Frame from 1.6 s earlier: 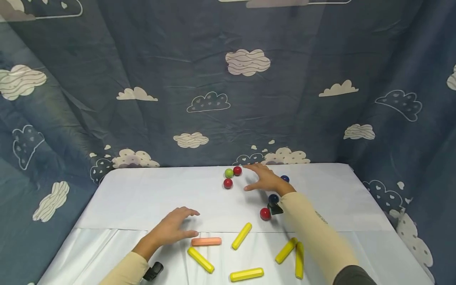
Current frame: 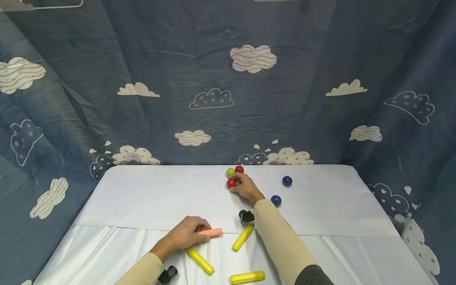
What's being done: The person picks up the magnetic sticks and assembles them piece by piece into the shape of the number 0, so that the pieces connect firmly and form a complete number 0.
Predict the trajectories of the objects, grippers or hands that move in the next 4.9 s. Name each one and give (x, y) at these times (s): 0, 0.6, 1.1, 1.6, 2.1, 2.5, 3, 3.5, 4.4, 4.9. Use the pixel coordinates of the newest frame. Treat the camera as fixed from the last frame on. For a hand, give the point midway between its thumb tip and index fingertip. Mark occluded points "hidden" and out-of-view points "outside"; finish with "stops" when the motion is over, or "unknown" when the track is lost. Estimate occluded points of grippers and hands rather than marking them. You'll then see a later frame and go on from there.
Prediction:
peach magnetic stick: (209, 234) (212, 190) (216, 181) stops
left hand: (218, 233) (219, 192) (221, 182) (222, 182) (223, 183) (224, 184) (225, 184) (225, 183) (237, 172) (233, 172)

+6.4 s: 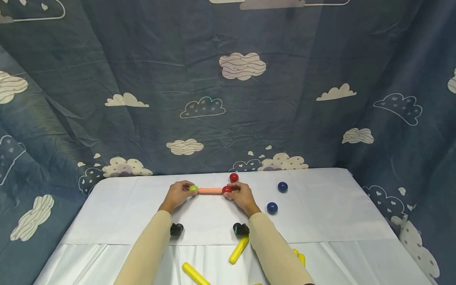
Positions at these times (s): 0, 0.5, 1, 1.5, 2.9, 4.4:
yellow magnetic stick: (196, 276) (196, 276) (196, 276) (196, 276) (195, 270) (188, 226)
left hand: (202, 188) (201, 190) (196, 197) (194, 249) (199, 255) (199, 216)

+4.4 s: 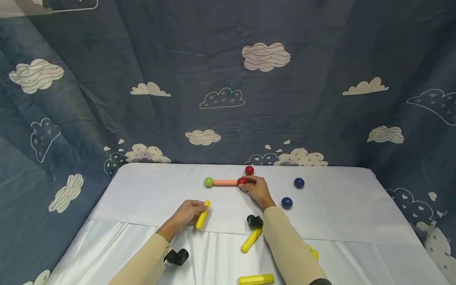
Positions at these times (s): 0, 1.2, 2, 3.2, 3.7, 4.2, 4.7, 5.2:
yellow magnetic stick: (203, 215) (205, 199) stops
red magnetic ball: (249, 170) (249, 170) (249, 170) (249, 170) (249, 171) (252, 169) (231, 181) (206, 208)
left hand: (215, 206) (213, 192) (214, 180) stops
right hand: (247, 181) (248, 181) (248, 182) (256, 176) (255, 171) (257, 168) (236, 181) (211, 209)

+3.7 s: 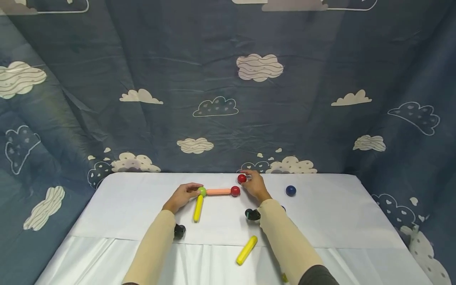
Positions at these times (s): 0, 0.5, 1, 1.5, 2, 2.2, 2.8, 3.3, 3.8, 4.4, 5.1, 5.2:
red magnetic ball: (242, 178) (244, 177) (224, 189) (200, 218) (193, 226) stops
yellow magnetic stick: (247, 250) (247, 250) (247, 250) (247, 250) (247, 250) (247, 250) (247, 250) (247, 250) (247, 250) (242, 253) (213, 246) (208, 246)
right hand: (248, 178) (249, 176) (230, 189) (205, 219) (198, 227) (198, 228) (199, 227) (218, 228) (245, 250) (243, 254) (215, 238) (212, 238)

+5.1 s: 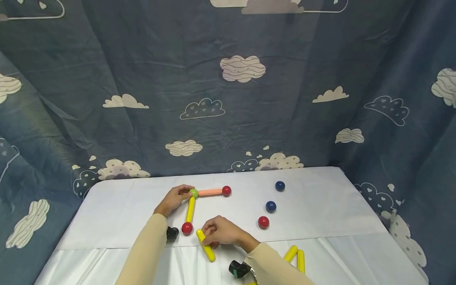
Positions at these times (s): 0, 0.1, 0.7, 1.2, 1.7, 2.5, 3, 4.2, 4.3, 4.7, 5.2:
yellow magnetic stick: (206, 245) (201, 246) (183, 253) (180, 251) (187, 251) (191, 251) stops
red magnetic ball: (264, 222) (264, 222) (264, 222) (264, 222) (264, 222) (264, 222) (264, 222) (263, 223) (263, 224) (242, 234) (200, 259)
right hand: (209, 238) (205, 238) (192, 248) (188, 244) (195, 243) (200, 244) (229, 230) (266, 224) (265, 225) (245, 234) (204, 260)

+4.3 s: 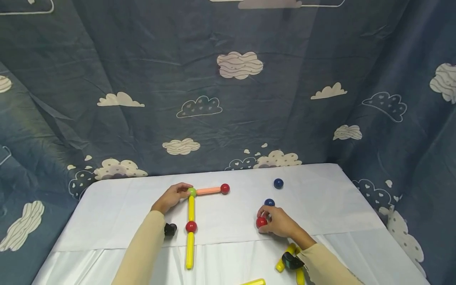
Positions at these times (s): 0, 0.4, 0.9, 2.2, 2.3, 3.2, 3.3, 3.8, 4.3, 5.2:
red magnetic ball: (261, 222) (241, 232) (199, 258) (187, 276) (188, 276) stops
yellow magnetic stick: (254, 283) (254, 283) (254, 283) (254, 283) (254, 283) (254, 283) (254, 283) (254, 283) outside (230, 269)
right hand: (264, 223) (244, 233) (203, 259) (192, 277) (192, 278) (202, 271) (209, 265) (246, 274) outside (235, 265)

